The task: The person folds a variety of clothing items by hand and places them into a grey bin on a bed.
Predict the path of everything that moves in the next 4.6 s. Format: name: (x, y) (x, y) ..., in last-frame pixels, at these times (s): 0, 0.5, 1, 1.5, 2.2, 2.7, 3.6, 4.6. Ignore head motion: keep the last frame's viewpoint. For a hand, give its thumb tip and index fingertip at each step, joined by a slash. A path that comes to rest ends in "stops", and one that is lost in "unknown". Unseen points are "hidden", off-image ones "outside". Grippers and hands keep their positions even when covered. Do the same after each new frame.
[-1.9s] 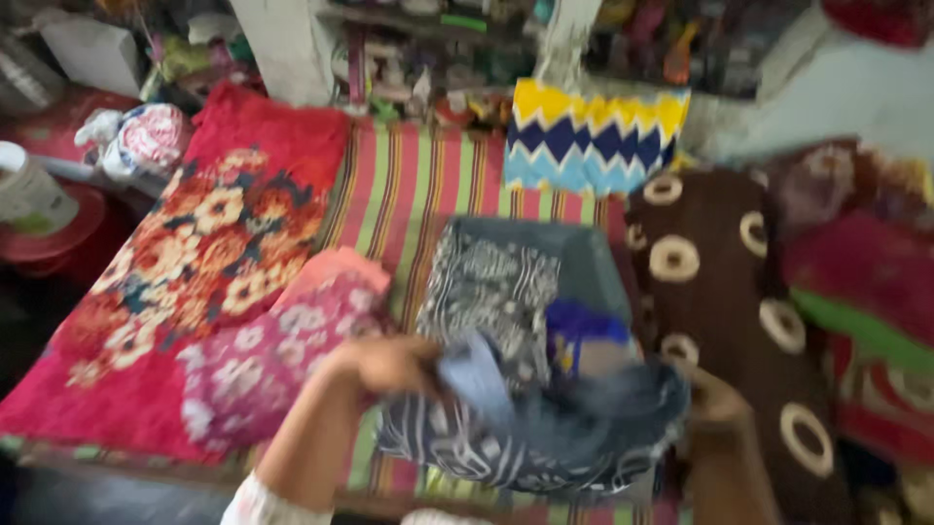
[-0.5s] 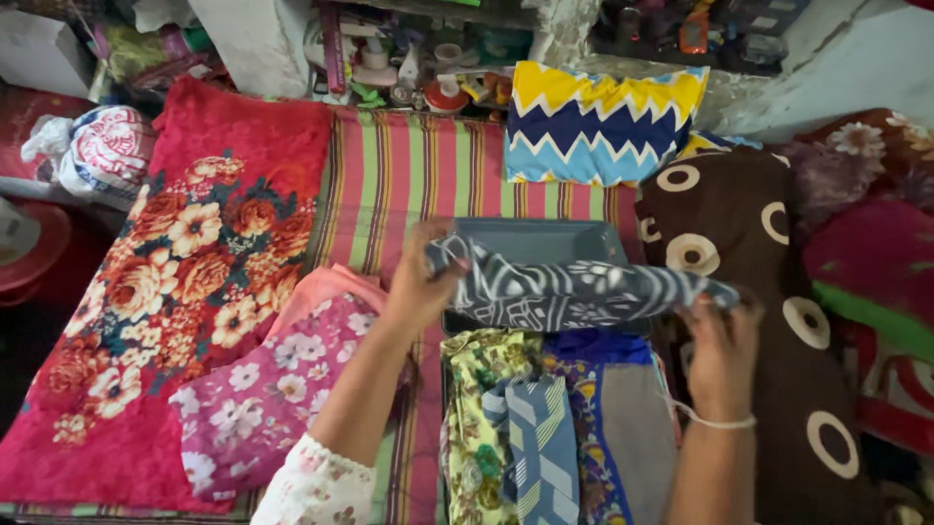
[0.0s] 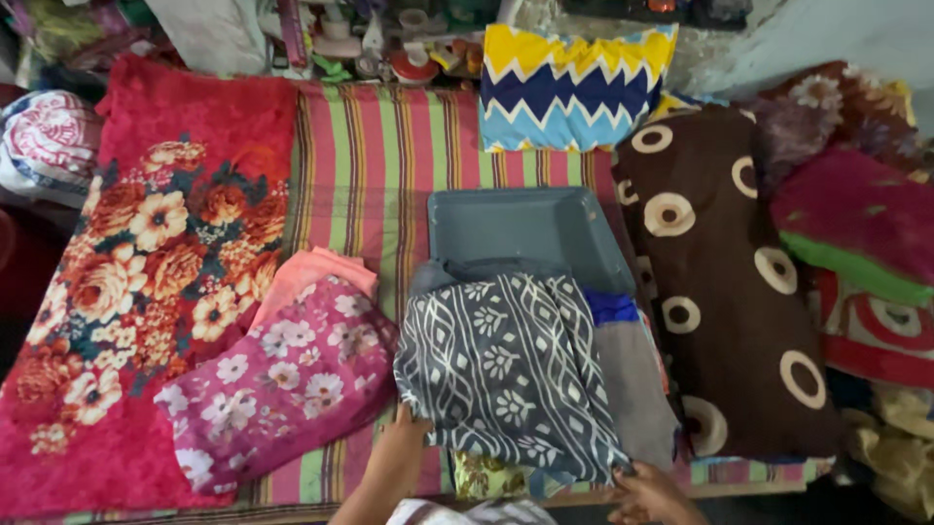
dark grey garment with white pattern: (508, 372) (596, 257) (877, 373) (671, 276) (607, 401) (562, 408) (563, 408) (573, 400)
left hand: (420, 437)/(431, 424) (435, 240)/(451, 190) (532, 268)/(612, 179) (631, 98)/(601, 43) (552, 449)/(535, 433) (475, 411)/(455, 393) (484, 478)/(489, 455) (467, 400)/(456, 387)
right hand: (610, 456)/(609, 464) (802, 241)/(826, 220) outside outside (775, 425)/(762, 409) (659, 395)/(658, 381) (632, 427)/(629, 440) (652, 360)/(648, 362)

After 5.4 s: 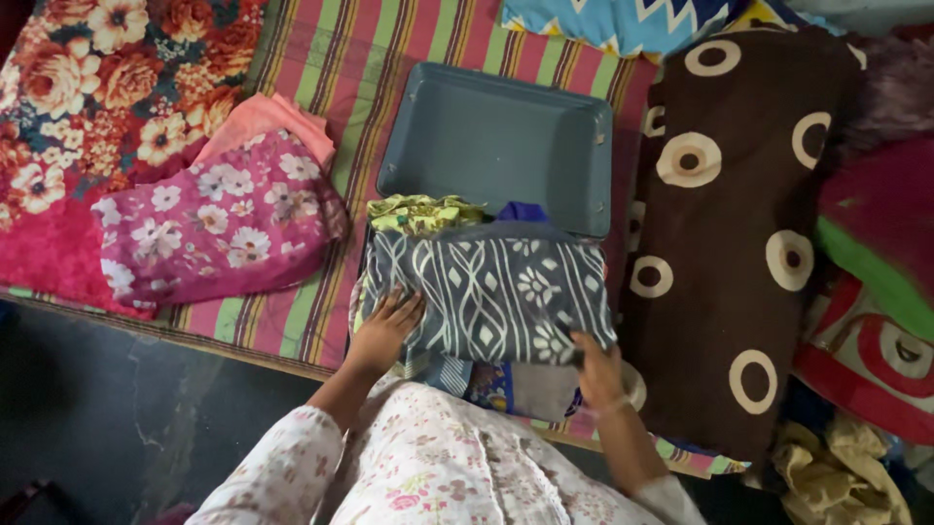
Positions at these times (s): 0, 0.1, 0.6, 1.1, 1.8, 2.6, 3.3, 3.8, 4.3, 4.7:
dark grey garment with white pattern: (489, 296) (499, 316) (479, 330) (470, 310) (476, 313) stops
pink floral saree: (219, 223) (219, 223) (219, 223) (219, 223) (219, 223) (242, 220) (278, 329) (247, 401) outside outside
left hand: (402, 332)/(422, 303) (400, 349)/(417, 316) (425, 371)/(440, 305) (435, 353)/(436, 276) (445, 341)/(445, 272) (193, 231)/(208, 233) (180, 273)/(219, 257) (244, 491)/(262, 474) outside outside
right hand: (571, 333)/(580, 324) (583, 369)/(598, 357) (504, 388)/(540, 323) (472, 354)/(519, 301) (491, 348)/(540, 300) (289, 220)/(289, 223) (347, 310)/(330, 305) (359, 454)/(357, 424) outside outside

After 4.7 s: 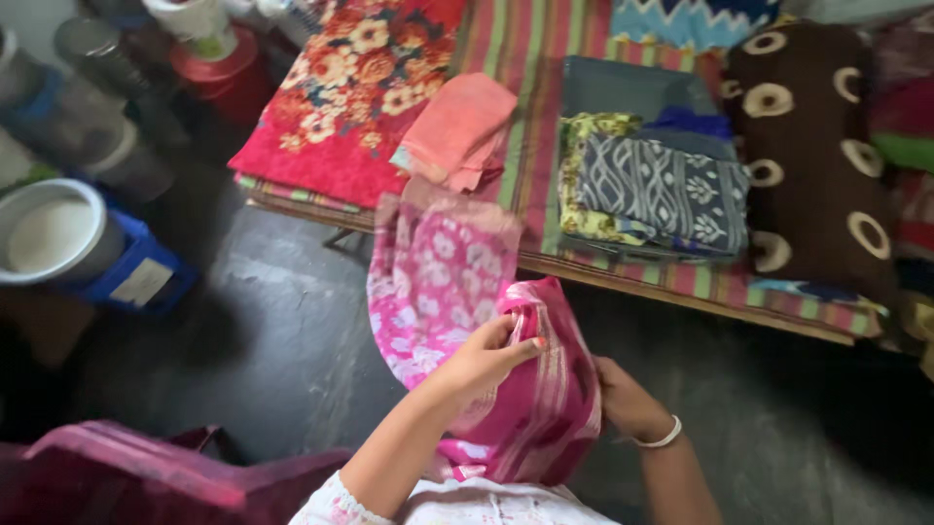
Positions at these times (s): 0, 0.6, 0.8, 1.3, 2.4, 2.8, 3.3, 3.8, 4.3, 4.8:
pink floral saree: (489, 343) (560, 371) (583, 378) (607, 403) (508, 319) (518, 329) (592, 341) (606, 348) (580, 386) (521, 326)
left hand: (545, 347)/(543, 339) (487, 294)/(484, 287) (539, 297)/(537, 291) (724, 327)/(724, 316) (508, 276)/(513, 254) (541, 276)/(544, 276) (543, 326)/(537, 323) (509, 309)/(512, 312) (591, 321)/(587, 324) (488, 315)/(497, 297)
right hand: (572, 383)/(553, 358) (713, 340)/(700, 334) (757, 321)/(746, 312) (640, 327)/(636, 325) (540, 288)/(544, 275) (573, 284)/(557, 267) (709, 278)/(716, 274) (774, 281)/(769, 279) (589, 325)/(580, 324) (571, 264)/(569, 277)

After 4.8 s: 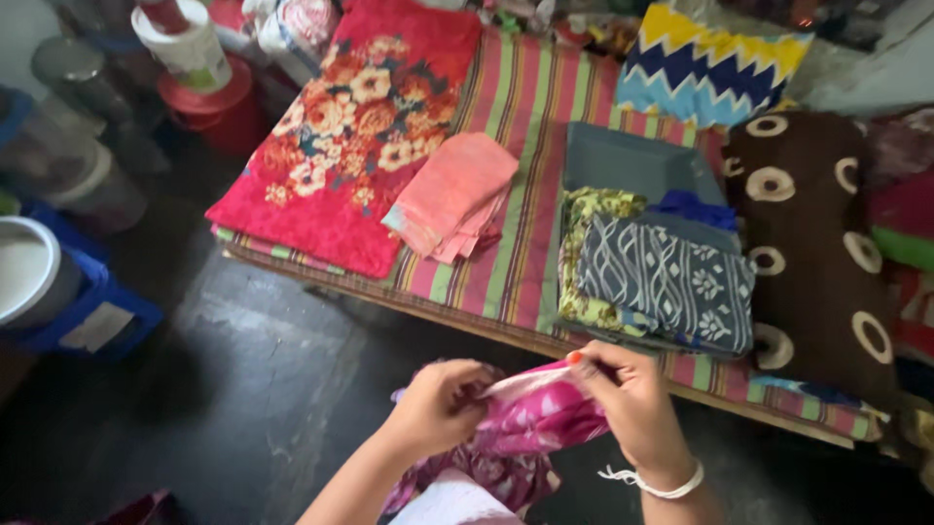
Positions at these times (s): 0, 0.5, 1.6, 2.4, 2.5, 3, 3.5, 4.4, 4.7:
pink floral saree: (518, 427) (556, 391) (552, 371) (488, 426) (483, 448) (529, 462) (582, 502) (655, 475) (624, 467)
left hand: (483, 406)/(493, 388) (460, 409)/(453, 405) (442, 352)/(434, 347) (509, 391)/(516, 401) (526, 394)/(531, 409) (564, 397)/(565, 400) (586, 491)/(583, 449) (482, 487)/(483, 455) (442, 421)/(446, 412)
right hand: (573, 362)/(570, 374) (702, 310)/(699, 301) (672, 289)/(659, 306) (544, 365)/(554, 388) (530, 378)/(526, 395) (566, 416)/(564, 407) (608, 434)/(614, 446) (887, 396)/(928, 420) unknown

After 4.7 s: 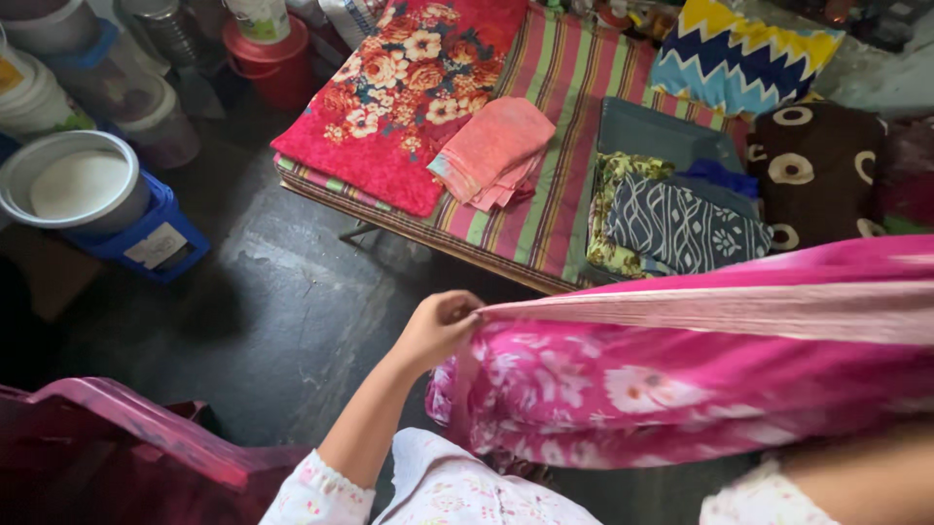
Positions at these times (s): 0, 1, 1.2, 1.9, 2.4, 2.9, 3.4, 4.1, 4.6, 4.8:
pink floral saree: (642, 365) (524, 388) (549, 373) (608, 498) (624, 436) (612, 373) (633, 350) (645, 380) (607, 328) (651, 298)
left hand: (484, 317)/(488, 312) (501, 392)/(503, 366) (482, 359)/(480, 353) (666, 450)/(668, 425) (586, 439)/(584, 416) (521, 399)/(523, 389) (568, 387)/(567, 370) (660, 322)/(654, 309) (560, 324)/(561, 296) (462, 244)/(457, 223)

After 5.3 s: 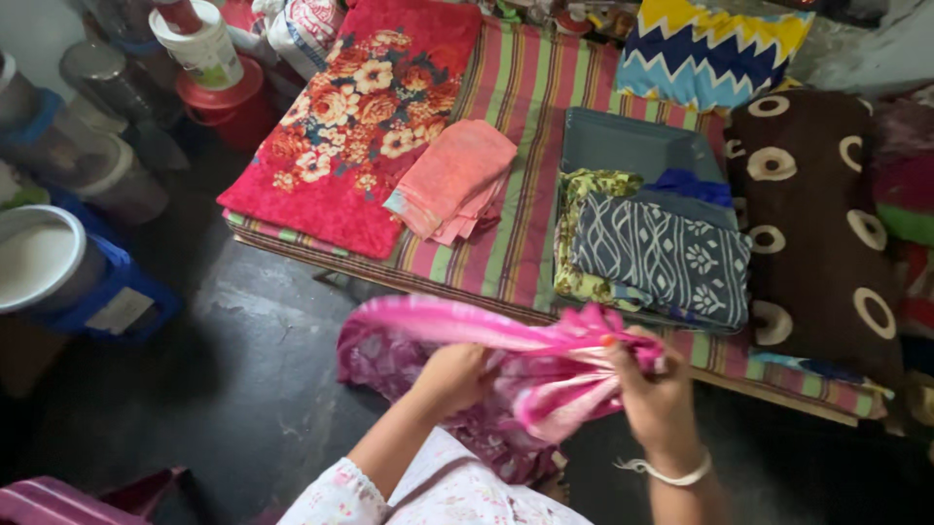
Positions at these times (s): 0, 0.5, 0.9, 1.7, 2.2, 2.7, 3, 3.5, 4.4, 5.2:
pink floral saree: (511, 376) (509, 401) (520, 420) (487, 386) (478, 372) (510, 370) (452, 403) (440, 423) (608, 394) (533, 439)
left hand: (498, 367)/(496, 344) (423, 356)/(402, 363) (555, 425)/(553, 380) (441, 366)/(452, 348) (454, 395)/(460, 376) (417, 352)/(424, 332) (481, 358)/(489, 341) (479, 379)/(480, 359) (444, 378)/(443, 362) (567, 408)/(560, 393)
right hand: (618, 346)/(618, 345) (588, 409)/(589, 406) (566, 413)/(574, 416) (563, 374)/(593, 322) (540, 363)/(553, 349) (623, 342)/(636, 333) (503, 349)/(497, 337) (489, 372)/(492, 366) (827, 341)/(836, 342) (561, 414)/(554, 404)

